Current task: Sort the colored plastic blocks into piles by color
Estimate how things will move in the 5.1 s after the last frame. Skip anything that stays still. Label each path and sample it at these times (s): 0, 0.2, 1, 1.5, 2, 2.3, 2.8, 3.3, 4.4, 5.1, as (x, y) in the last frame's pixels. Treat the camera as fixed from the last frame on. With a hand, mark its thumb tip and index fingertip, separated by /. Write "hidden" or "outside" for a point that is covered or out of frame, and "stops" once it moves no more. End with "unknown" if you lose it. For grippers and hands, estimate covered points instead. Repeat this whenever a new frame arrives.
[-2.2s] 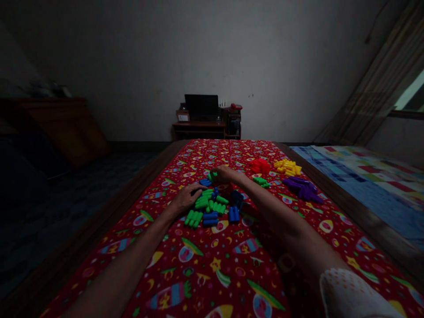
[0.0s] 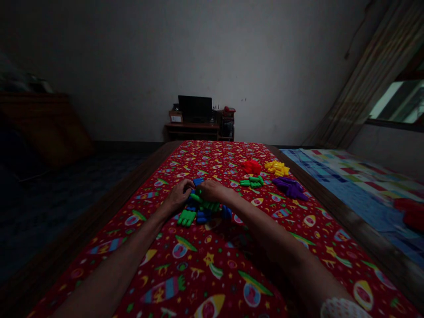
green block: (200, 192) (204, 188) (255, 179) hidden hidden hidden hidden hidden hidden hidden
green block: (216, 200) (216, 200) (216, 200) (255, 187) (255, 188) (255, 188) hidden hidden hidden hidden
green block: (213, 207) (213, 207) (213, 207) (213, 207) (213, 207) (208, 203) (231, 176) hidden hidden hidden
green block: hidden (204, 205) (204, 205) (204, 205) (204, 205) (204, 205) (204, 205) (204, 205) (255, 175) hidden
right hand: (201, 194)/(199, 194) (204, 192)/(203, 191) (235, 193)/(234, 195) (259, 182)/(254, 185) (244, 180)/(240, 184) (211, 208)/(209, 205) (231, 182)/(227, 177) unknown

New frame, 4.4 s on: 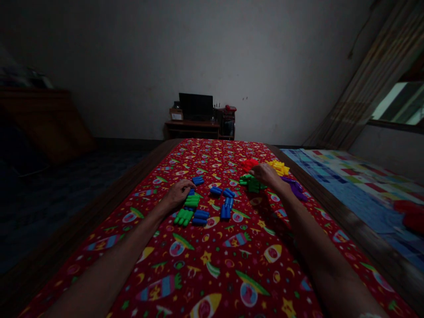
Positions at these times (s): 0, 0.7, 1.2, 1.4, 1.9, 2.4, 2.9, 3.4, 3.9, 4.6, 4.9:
green block: (192, 201) (192, 201) (191, 200) (197, 199) (249, 178) hidden hidden hidden hidden hidden hidden
green block: (184, 217) (184, 217) (184, 217) (184, 217) (184, 217) (204, 197) (221, 179) (259, 183) hidden hidden hidden
blue block: (201, 217) (201, 217) (201, 217) (201, 217) (201, 217) (201, 217) (201, 217) (201, 217) (201, 217) (209, 222) (210, 235)
blue block: (225, 213) (225, 213) (225, 213) (225, 213) (225, 213) (225, 213) (225, 213) (225, 213) (225, 213) (224, 203) (231, 209)
blue block: hidden hidden hidden hidden (193, 206) (193, 206) (193, 206) (193, 206) (193, 206) (213, 209) (212, 216)
left hand: (190, 188)/(195, 190) (189, 188)/(195, 190) (189, 189)/(195, 190) (188, 189)/(195, 190) (188, 188)/(195, 190) (185, 190)/(196, 188) (186, 190)/(196, 188) (186, 189)/(195, 188) (186, 188)/(195, 185) (219, 190)/(224, 193) (214, 205)/(219, 194)
right hand: (254, 172)/(255, 176) (265, 177)/(262, 179) (195, 204)/(193, 201) (196, 202)/(193, 198) (252, 181)/(245, 171) (180, 229)/(177, 225) (223, 180)/(217, 179) (262, 184)/(259, 186) (233, 188)/(230, 189) (224, 186)/(220, 180) (233, 197)/(226, 194)

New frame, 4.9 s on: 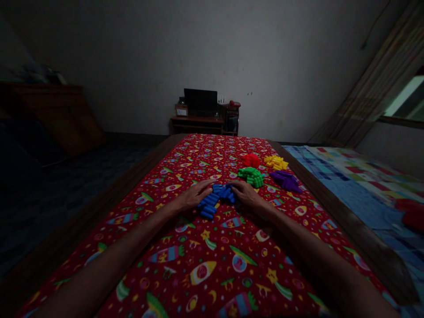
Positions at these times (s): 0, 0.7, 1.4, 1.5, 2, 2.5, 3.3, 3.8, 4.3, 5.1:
blue block: (229, 197) (236, 209) (236, 209) (236, 209) (258, 199) (284, 201) hidden hidden hidden hidden
left hand: (214, 193)/(219, 184) (218, 208)/(223, 197) (215, 201)/(219, 193) (214, 201)/(219, 192) (210, 200)/(216, 192) (211, 200)/(216, 192) (210, 200)/(216, 192) (210, 200)/(215, 191) (210, 200)/(215, 192) (214, 206)/(214, 189)
right hand: (231, 187)/(225, 184) (240, 197)/(237, 192) (283, 192)/(281, 196) (270, 193)/(265, 195) (256, 204)/(249, 195) (241, 202)/(239, 198) (260, 195)/(257, 186) (235, 199)/(232, 187) (273, 208)/(270, 197) (225, 194)/(218, 188)

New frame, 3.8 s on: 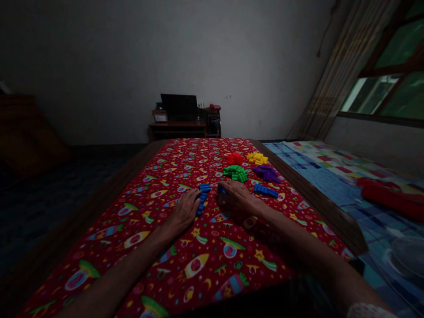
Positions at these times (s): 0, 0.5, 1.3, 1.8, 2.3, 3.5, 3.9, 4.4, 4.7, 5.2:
left hand: (197, 200)/(202, 191) (198, 200)/(202, 192) (202, 206)/(201, 190) (205, 209)/(204, 194) (201, 209)/(202, 185) (205, 209)/(205, 202) (205, 208)/(205, 202) (200, 209)/(203, 198) (200, 208)/(203, 192) (197, 208)/(204, 191)
right hand: (222, 196)/(218, 186) (257, 199)/(254, 190) (212, 193)/(204, 188) (263, 182)/(262, 182) unknown

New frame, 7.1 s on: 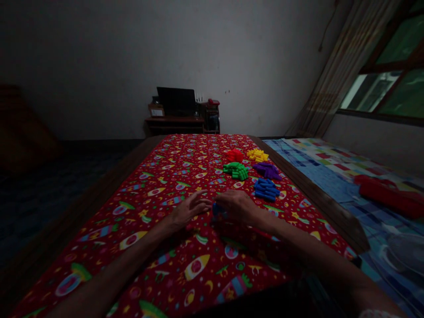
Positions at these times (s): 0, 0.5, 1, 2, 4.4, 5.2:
pile of red blocks: (235, 156) (235, 156) (235, 156) (235, 156) (205, 169) (195, 190)
pile of yellow blocks: (258, 155) (258, 155) (258, 155) (258, 155) (220, 163) (211, 175)
pile of purple blocks: (267, 170) (267, 170) (267, 170) (267, 170) (238, 169) (241, 164)
left hand: (207, 204)/(209, 193) (206, 204)/(209, 203) (187, 190)/(189, 187) (137, 186)/(134, 180) (136, 186)/(136, 188) (213, 153)/(214, 152)
right hand: (220, 204)/(216, 205) (256, 178)/(254, 178) (300, 155)/(291, 161) (291, 161)/(285, 169) (205, 148)/(201, 157) (258, 163)/(251, 165)

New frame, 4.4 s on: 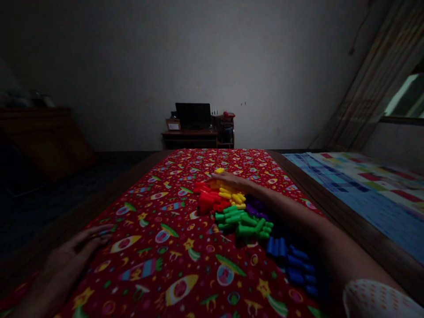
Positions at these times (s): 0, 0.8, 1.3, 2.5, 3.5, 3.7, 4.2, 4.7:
pile of red blocks: (209, 200) (194, 227) (182, 237) (132, 266) hidden hidden (141, 259) hidden
pile of yellow blocks: (229, 193) (218, 207) (200, 218) (137, 240) (138, 222) (132, 221) (137, 215) (133, 212)
pile of purple blocks: (256, 209) (263, 214) (226, 214) (183, 220) hidden hidden (187, 218) (171, 203)
left hand: (104, 232)/(108, 230) (221, 176)/(224, 173) (212, 201)/(215, 202) (194, 283)/(199, 265) outside/(135, 254) (151, 270)/(151, 228) (143, 210)/(153, 196) outside/(133, 256)
right hand: (208, 173)/(204, 185) (288, 200)/(275, 200) (225, 181)/(213, 192) (188, 233)/(184, 218) (169, 204)/(172, 200) (163, 216)/(166, 206) outside/(130, 297) (165, 219)/(162, 197)

